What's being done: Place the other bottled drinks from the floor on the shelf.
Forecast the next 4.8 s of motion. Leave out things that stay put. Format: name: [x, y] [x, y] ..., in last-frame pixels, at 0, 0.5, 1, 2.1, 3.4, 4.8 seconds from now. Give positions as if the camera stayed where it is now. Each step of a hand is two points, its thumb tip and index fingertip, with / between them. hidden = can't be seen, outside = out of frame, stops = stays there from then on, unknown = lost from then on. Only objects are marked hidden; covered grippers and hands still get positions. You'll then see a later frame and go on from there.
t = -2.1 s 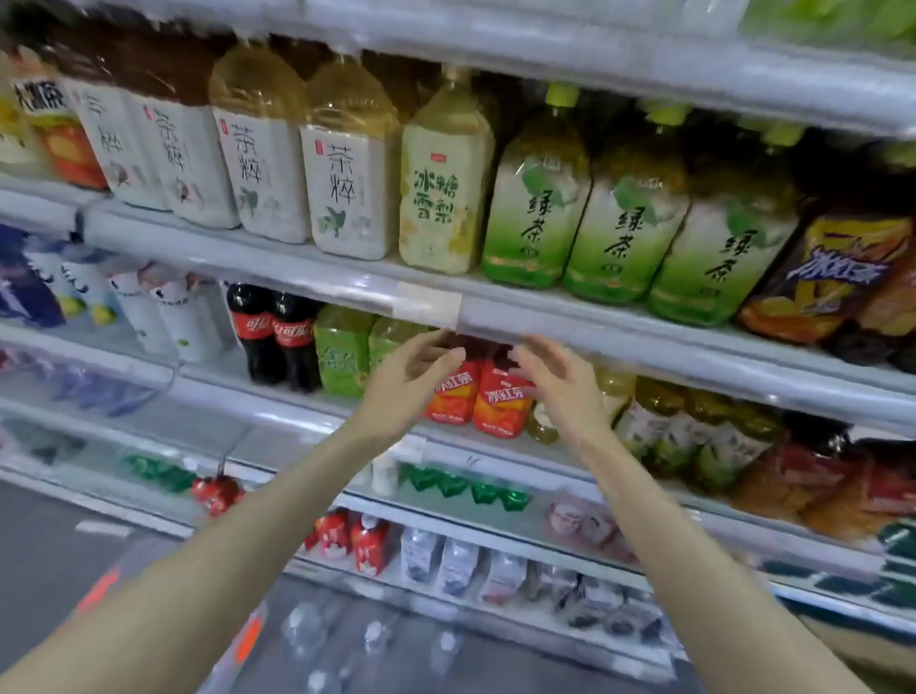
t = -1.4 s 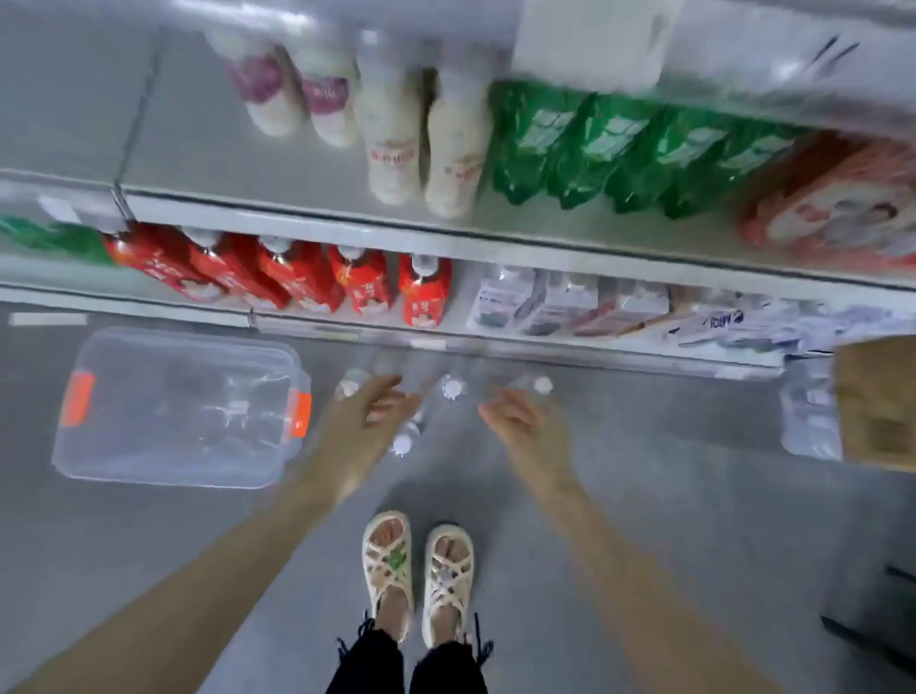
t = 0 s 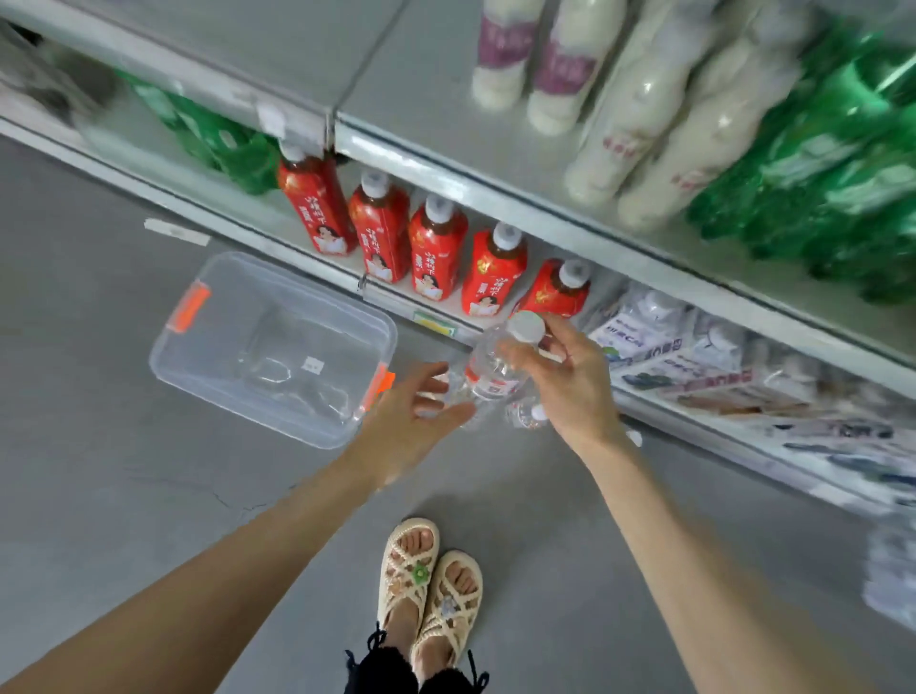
clear water bottle with red and white label: [497, 368] outside outside outside outside outside
left hand: [470, 401]/[453, 363] [372, 152]/[327, 32] [186, 51]/outside outside outside [426, 367]/[433, 345]
right hand: [497, 339]/[504, 322] outside outside outside outside [448, 381]/[466, 373]

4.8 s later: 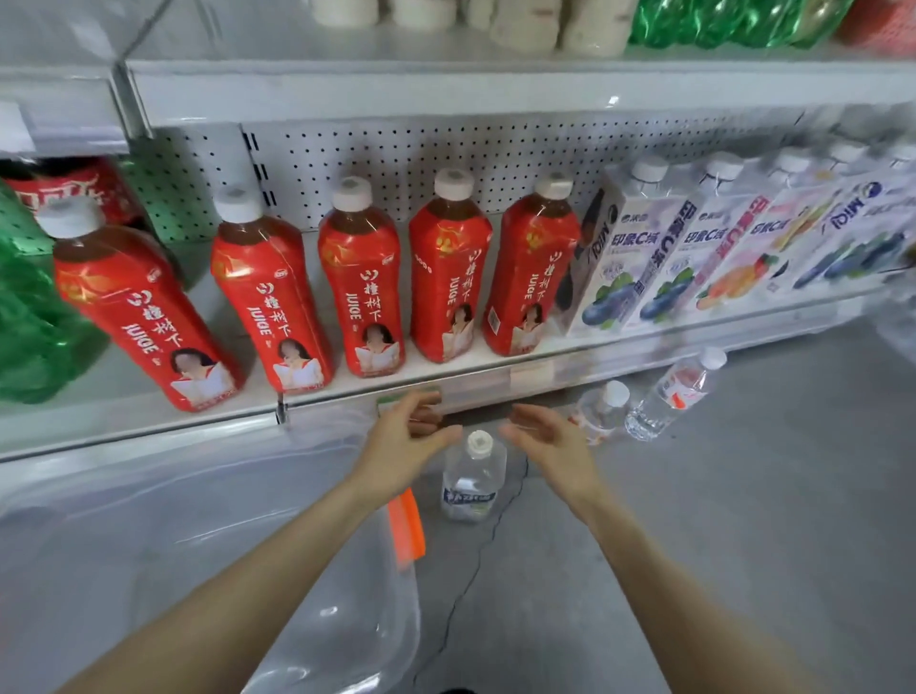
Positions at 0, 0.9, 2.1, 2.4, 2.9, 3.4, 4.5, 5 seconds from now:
clear water bottle with red and white label: [597, 414] [580, 431] outside outside outside outside outside outside
left hand: [460, 425]/[444, 395] [494, 413]/[481, 387] outside outside outside outside [360, 81]/[325, 21] [652, 345]/[631, 306]
right hand: [498, 428]/[508, 405] [585, 401]/[600, 389] unknown

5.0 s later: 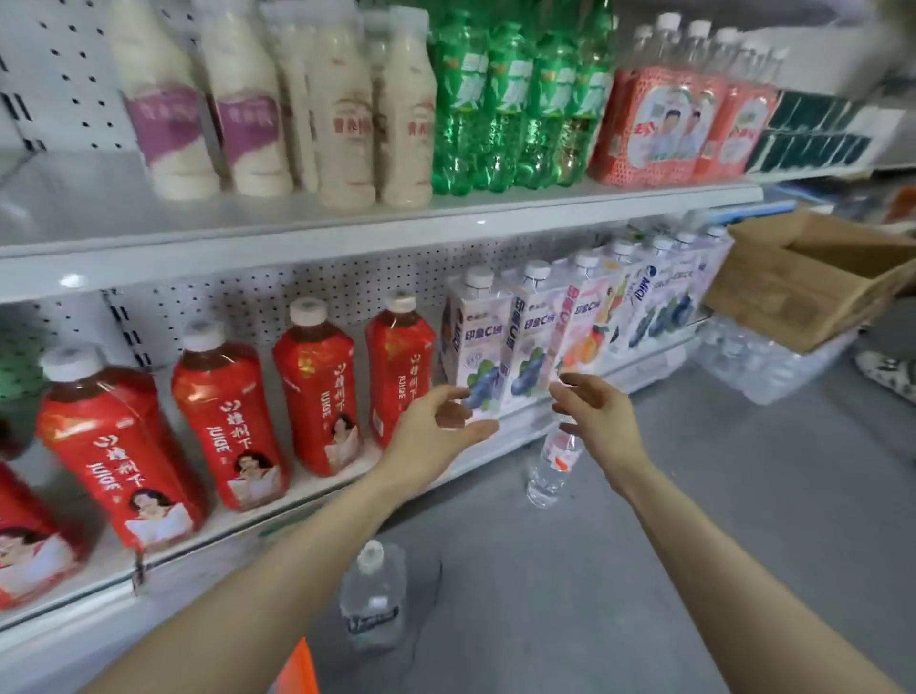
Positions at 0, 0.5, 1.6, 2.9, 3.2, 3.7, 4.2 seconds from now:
clear water bottle with red and white label: [555, 461] [555, 461] [348, 301] outside outside outside outside
left hand: [494, 424]/[474, 393] [510, 459]/[493, 439] [387, 359]/[345, 295] outside outside outside outside
right hand: [550, 386]/[555, 377] [561, 429]/[587, 410] [329, 174]/[353, 152] outside outside outside outside

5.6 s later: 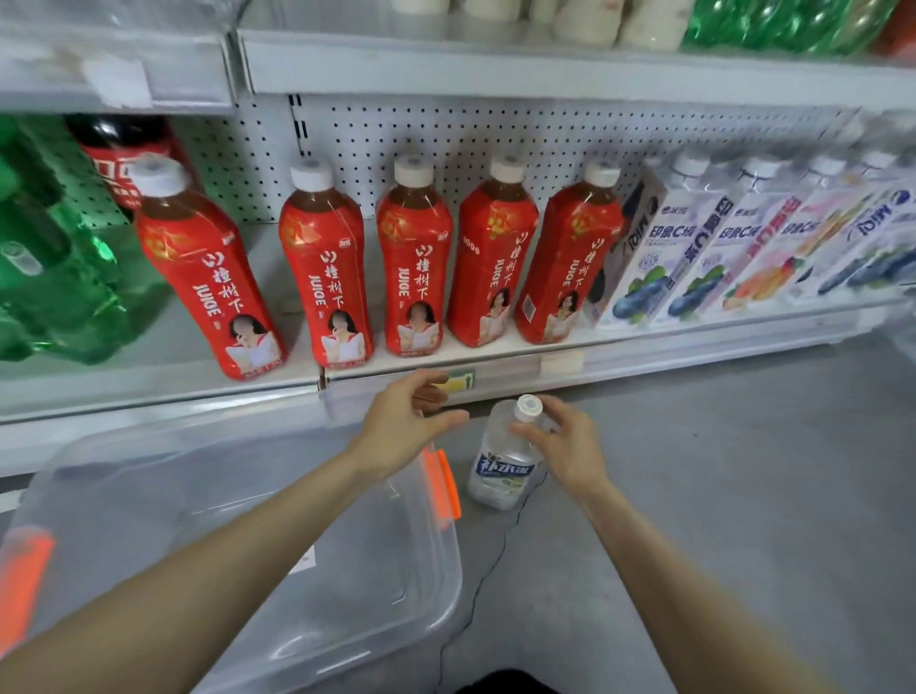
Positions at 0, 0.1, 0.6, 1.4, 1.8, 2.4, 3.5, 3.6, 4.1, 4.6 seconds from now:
large clear drink bottle with blue label: [505, 455] [525, 425] hidden hidden hidden hidden hidden hidden hidden hidden
left hand: [464, 411]/[449, 375] [471, 390]/[453, 350] unknown
right hand: [509, 424]/[516, 401] [524, 391]/[531, 366] unknown

